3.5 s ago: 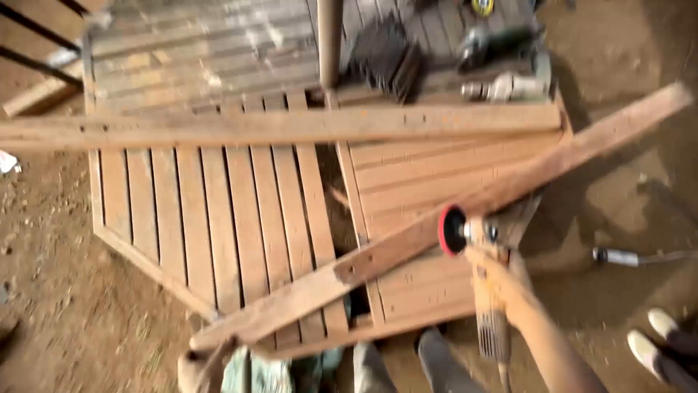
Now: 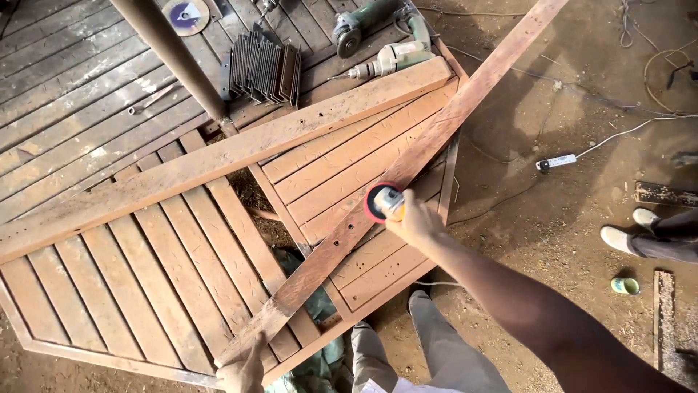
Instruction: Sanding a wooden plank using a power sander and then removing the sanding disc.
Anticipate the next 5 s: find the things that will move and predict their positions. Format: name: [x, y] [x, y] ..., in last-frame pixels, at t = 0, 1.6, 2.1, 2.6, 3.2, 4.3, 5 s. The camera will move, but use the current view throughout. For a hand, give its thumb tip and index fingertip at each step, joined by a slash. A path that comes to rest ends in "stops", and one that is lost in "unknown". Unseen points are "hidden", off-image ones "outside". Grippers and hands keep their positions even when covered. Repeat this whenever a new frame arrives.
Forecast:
orange power sander with red-rimmed disc: [401, 213] hidden hidden hidden [435, 182] [269, 354] [281, 336]
long reddish wooden plank: [400, 175] [416, 145] stops
left hand: [263, 330]/[225, 377] outside outside outside [220, 380]/outside outside/[232, 371] outside/[232, 374]

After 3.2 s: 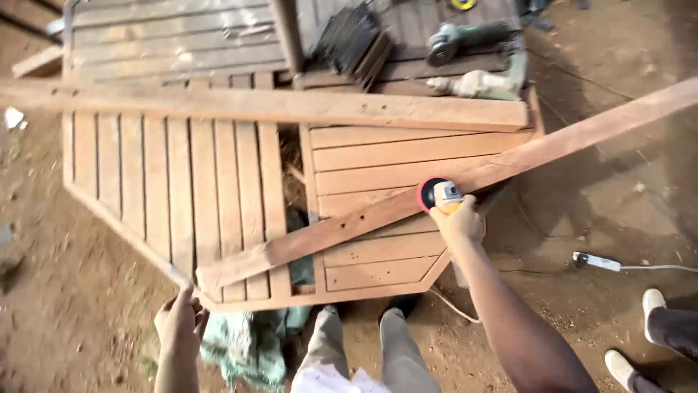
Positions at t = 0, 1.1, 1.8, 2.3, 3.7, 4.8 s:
orange power sander with red-rimmed disc: [454, 214] [239, 285] [255, 276] [227, 277] [312, 258] [282, 280]
left hand: [191, 284]/[193, 299] [164, 301]/[204, 285] [170, 301]/[203, 287] [182, 297]/[198, 287] [160, 309]/[200, 285] [163, 312]/[204, 280]
right hand: [434, 210]/[461, 207] [221, 297]/[242, 264] [239, 290]/[256, 253] [216, 285]/[231, 279] [287, 267]/[317, 235] [262, 293]/[286, 257]

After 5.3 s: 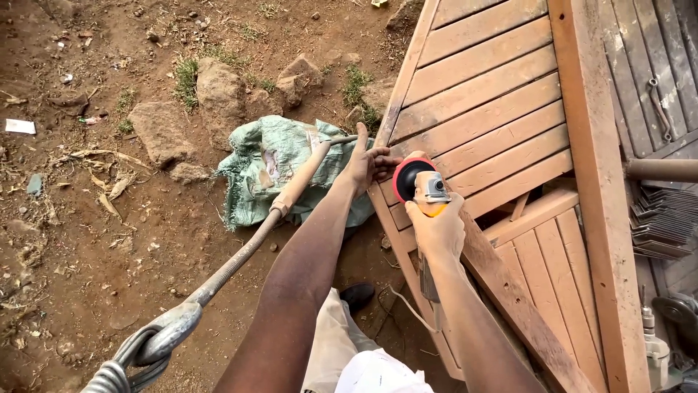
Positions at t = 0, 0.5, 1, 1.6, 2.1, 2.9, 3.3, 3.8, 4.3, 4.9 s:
orange power sander with red-rimmed disc: [432, 212] [463, 239] [450, 218] [457, 218] [483, 247] [468, 259] [501, 339] [495, 299] [539, 358] [529, 312]
long reddish wooden plank: [529, 322] [529, 322] [529, 322] [529, 322] [529, 322] [557, 330] [554, 331] [560, 332] [574, 346] [571, 339]
left hand: [360, 124]/[392, 150] [361, 117]/[392, 150] [360, 115]/[393, 151] [361, 121]/[392, 151] [388, 130]/[393, 148] [424, 168]/[410, 153] stops
right hand: [410, 204]/[450, 197] [441, 228]/[481, 225] [427, 212]/[466, 203] [436, 207]/[475, 204] [464, 235]/[500, 236] [455, 251]/[486, 255] [490, 319]/[516, 336] [487, 281]/[512, 294] [525, 335]/[550, 358] [519, 298]/[543, 310]

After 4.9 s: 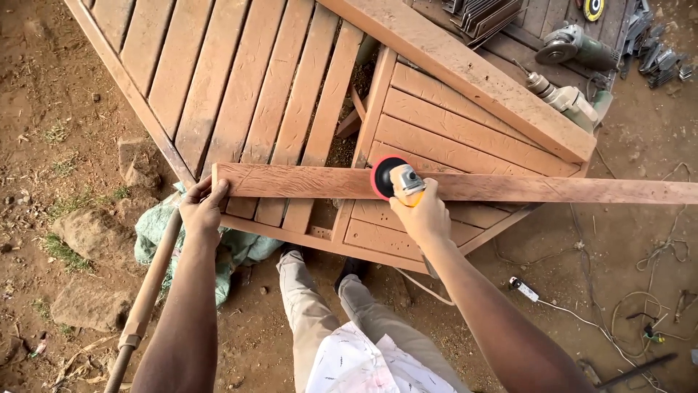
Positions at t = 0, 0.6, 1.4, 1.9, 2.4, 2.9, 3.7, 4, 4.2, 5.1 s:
orange power sander with red-rimmed disc: [412, 201] [401, 195] [422, 198] [305, 196] [236, 190] [322, 199] [286, 192] [264, 196] [349, 201] [468, 224]
long reddish wooden plank: [464, 187] [470, 184] [462, 186] [420, 193] [420, 193] [420, 193] [420, 193] [420, 193] [430, 190] [494, 186]
left hand: [227, 179]/[213, 176] [228, 178]/[215, 177] [225, 179]/[213, 181] [152, 193]/[206, 185] [138, 201]/[196, 183] [146, 198]/[200, 182] [138, 201]/[199, 181] [140, 196]/[199, 181] [206, 178]/[210, 177] [254, 184]/[217, 178]
right hand: [393, 200]/[425, 185] [385, 198]/[417, 185] [399, 194]/[435, 187] [281, 202]/[317, 175] [213, 200]/[248, 167] [292, 207]/[329, 177] [256, 205]/[291, 170] [245, 209]/[276, 176] [324, 207]/[359, 183] [449, 213]/[479, 215]

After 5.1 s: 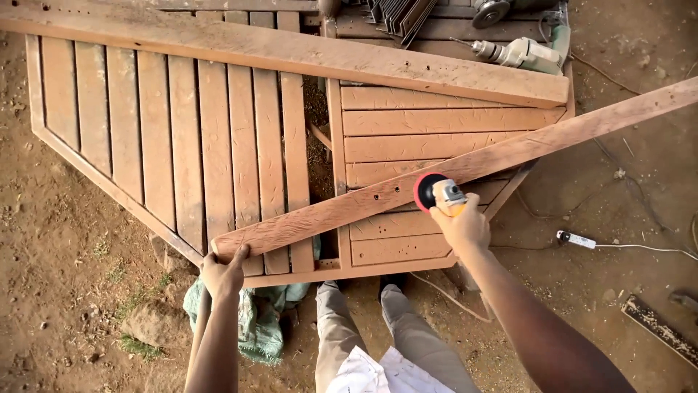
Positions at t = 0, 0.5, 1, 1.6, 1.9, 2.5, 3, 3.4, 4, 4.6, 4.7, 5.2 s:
orange power sander with red-rimmed disc: [455, 213] [428, 204] [533, 167] [590, 151] [521, 165] [548, 156] [538, 238] [526, 271] [486, 260] [466, 228] [455, 225] [443, 225]
long reddish wooden plank: [467, 168] [484, 162] [505, 154] [525, 148] [527, 146] [529, 143] [502, 157] [484, 153] [475, 131] stops
left hand: [250, 246]/[220, 251] [317, 218]/[262, 220] [386, 202]/[308, 204] [412, 197]/[360, 206] [405, 198]/[329, 201] [417, 194]/[350, 201] [398, 211]/[331, 191] [359, 197]/[346, 168] [425, 210]/[394, 194] [446, 276]/[426, 258] [436, 271]/[419, 252] [422, 263]/[407, 241]
right hand: [431, 210]/[463, 200] [417, 207]/[443, 197] [513, 163]/[541, 164] [569, 143]/[595, 146] [509, 168]/[535, 161] [534, 159]/[557, 156] [541, 224]/[540, 216] [569, 257]/[526, 245] [523, 254]/[486, 244] [476, 221]/[457, 230] [435, 222]/[447, 235] [440, 224]/[446, 238]

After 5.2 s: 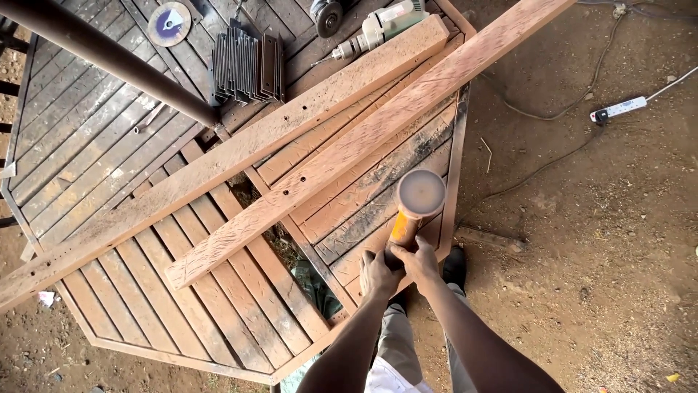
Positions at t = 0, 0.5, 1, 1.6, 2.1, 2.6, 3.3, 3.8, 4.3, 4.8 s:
right hand: [391, 233]/[418, 233] [424, 258]/[443, 240] [418, 234]/[439, 196] [402, 242]/[420, 202] [402, 257]/[411, 217] [402, 255]/[415, 216] [397, 238]/[414, 198] [399, 259]/[416, 216] [399, 259]/[417, 214] [394, 263]/[413, 220]

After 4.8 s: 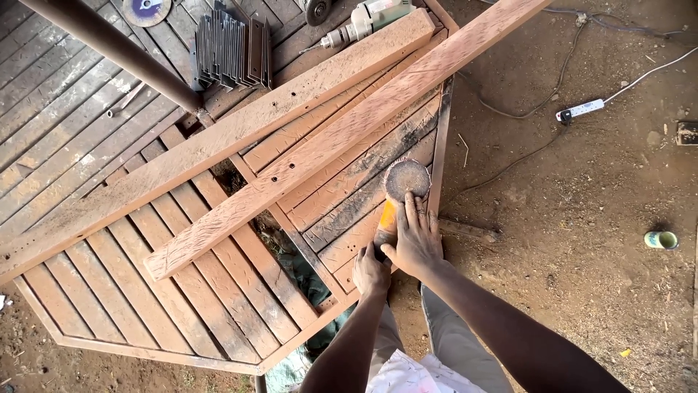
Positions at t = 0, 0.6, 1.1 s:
left hand: [389, 258]/[373, 242] [393, 260]/[373, 242] [401, 211]/[376, 197]
right hand: [383, 248]/[400, 206] [389, 239]/[406, 199] [414, 193]/[432, 170]

